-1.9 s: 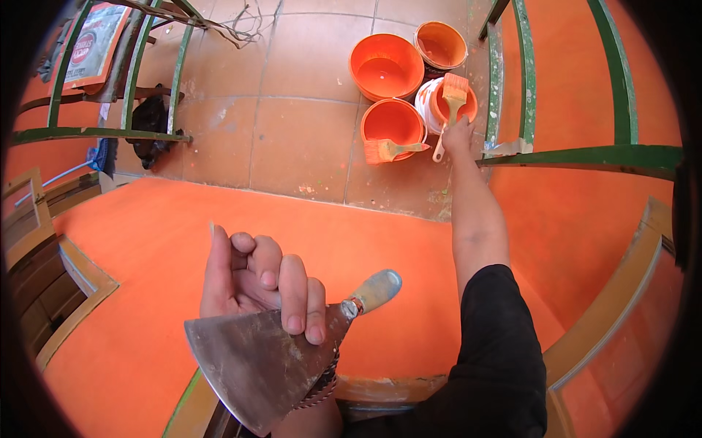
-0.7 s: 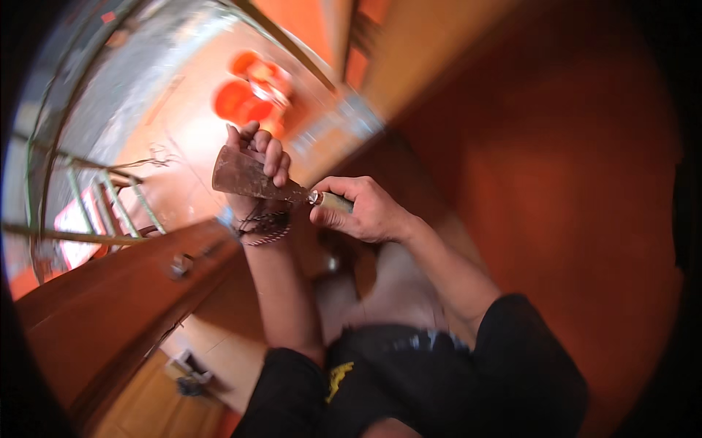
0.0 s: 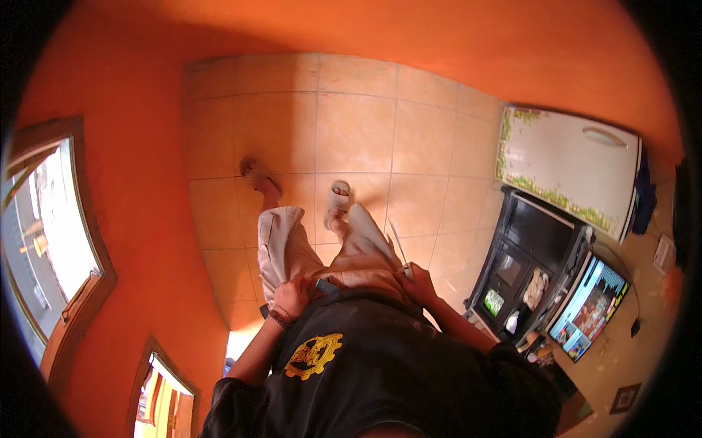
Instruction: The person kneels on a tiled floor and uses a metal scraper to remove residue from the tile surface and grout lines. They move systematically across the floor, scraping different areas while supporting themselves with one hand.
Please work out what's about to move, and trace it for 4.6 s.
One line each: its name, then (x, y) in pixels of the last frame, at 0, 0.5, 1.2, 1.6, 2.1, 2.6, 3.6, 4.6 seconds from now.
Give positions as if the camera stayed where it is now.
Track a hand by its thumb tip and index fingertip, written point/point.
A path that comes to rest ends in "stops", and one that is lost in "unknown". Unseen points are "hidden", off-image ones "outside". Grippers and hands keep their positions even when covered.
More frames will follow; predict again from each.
metal scraper with blue and cream handle: (399, 250) (459, 293) (495, 295) (503, 295) (517, 241) (497, 203) (465, 146) (463, 179)
left hand: (313, 284)/(304, 283) (320, 299)/(314, 301) (446, 303)/(440, 305) (452, 256)/(448, 260) (485, 247)/(478, 247) (475, 211)/(470, 209) (442, 173)/(443, 159) (451, 129)/(449, 113)
right hand: (396, 274)/(404, 275) (447, 310)/(445, 311) (483, 306)/(476, 308) (495, 305)/(488, 310) (518, 252)/(518, 254) (498, 212)/(499, 212) (463, 157)/(468, 145) (463, 189)/(464, 179)

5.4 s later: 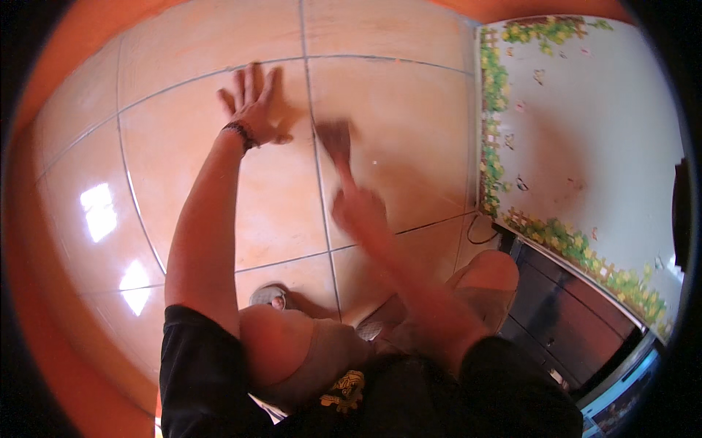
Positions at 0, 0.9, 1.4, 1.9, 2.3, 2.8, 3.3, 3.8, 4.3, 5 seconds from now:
metal scraper with blue and cream handle: (340, 155) (393, 118) (382, 224) (402, 105) (411, 98) (403, 85) (462, 75) (462, 43) (465, 39) (451, 32)
left hand: (285, 140)/(274, 70) (297, 136)/(282, 68) (293, 140)/(273, 68) (319, 132)/(278, 59) (319, 134)/(277, 61) (325, 134)/(282, 62) (323, 141)/(275, 67) (318, 142)/(271, 68) unknown
right hand: (341, 193)/(344, 157) (386, 173)/(392, 144) (375, 226)/(378, 202) (401, 138)/(403, 112) (413, 132)/(413, 111) (402, 116)/(402, 93) (461, 90)/(460, 79) (463, 59)/(458, 52) (462, 51)/(458, 45) (452, 54)/(447, 43)

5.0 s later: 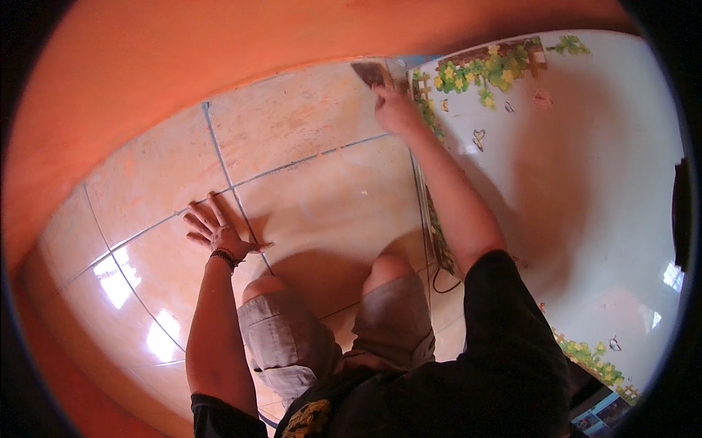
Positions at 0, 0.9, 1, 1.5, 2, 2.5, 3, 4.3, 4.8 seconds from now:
metal scraper with blue and cream handle: (375, 81) (403, 86) (393, 116) (357, 128) (366, 108) (342, 143) (323, 109) (339, 82) (348, 116)
right hand: (380, 110)/(373, 96) (397, 110)/(396, 102) (389, 136)/(388, 125) (363, 157)/(359, 139) (371, 136)/(365, 118) (352, 176)/(345, 156) (331, 140)/(328, 119) (349, 123)/(344, 105) (335, 128)/(342, 101)

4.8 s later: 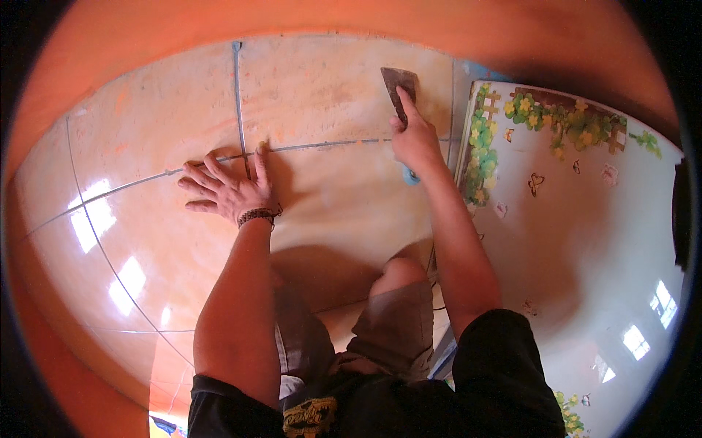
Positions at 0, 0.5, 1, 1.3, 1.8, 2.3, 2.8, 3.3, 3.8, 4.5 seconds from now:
metal scraper with blue and cream handle: (404, 107) (404, 102) (415, 77) (446, 80) (442, 150) (444, 85) (390, 170) (368, 205) (374, 178) (373, 139)
right hand: (387, 117)/(401, 89) (400, 101)/(398, 87) (408, 85)/(410, 71) (439, 90)/(440, 81) (433, 149)/(446, 132) (438, 96)/(442, 83) (379, 186)/(384, 158) (359, 212)/(367, 184) (365, 195)/(372, 170) (384, 156)/(375, 142)

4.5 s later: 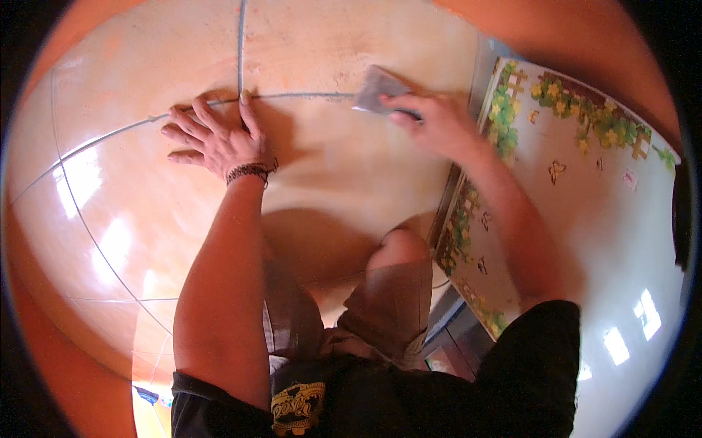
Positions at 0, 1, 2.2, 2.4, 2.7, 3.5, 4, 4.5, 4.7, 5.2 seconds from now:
metal scraper with blue and cream handle: (389, 99) (331, 87) (359, 103) (345, 46) (278, 4) (357, 77) (405, 42) (362, 85) (368, 38) (358, 11)
left hand: (249, 97)/(194, 96) (239, 103)/(202, 100) (233, 126)/(200, 101) (236, 129)/(204, 103) (240, 124)/(208, 99) (243, 124)/(208, 101) (236, 126)/(201, 99) (232, 125)/(199, 101) unknown
right hand: (400, 118)/(391, 102) (363, 117)/(352, 99) (347, 97)/(360, 71) (326, 59)/(339, 39) (254, 21)/outside (350, 68)/(366, 51) (385, 59)/(395, 43) (354, 83)/(365, 59) (355, 41)/(366, 30) (338, 20)/(349, 8)

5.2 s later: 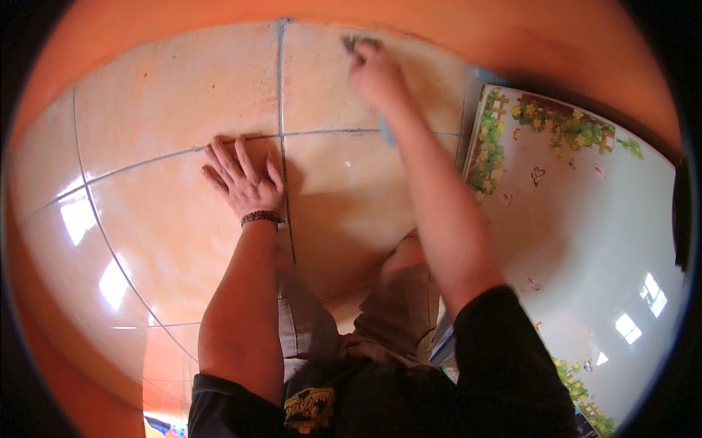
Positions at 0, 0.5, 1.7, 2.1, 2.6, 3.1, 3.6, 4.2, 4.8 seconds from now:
metal scraper with blue and cream handle: (364, 57) (357, 133) (337, 61) (360, 79) (374, 88) (383, 70) (391, 91) (227, 179) (198, 187)
right hand: (350, 66)/(356, 54) (348, 116)/(347, 127) (329, 67)/(331, 89) (344, 78)/(344, 95) (353, 95)/(362, 69) (380, 83)/(368, 57) (382, 102)/(378, 76) (397, 128)/(413, 110) (370, 47)/(397, 32)

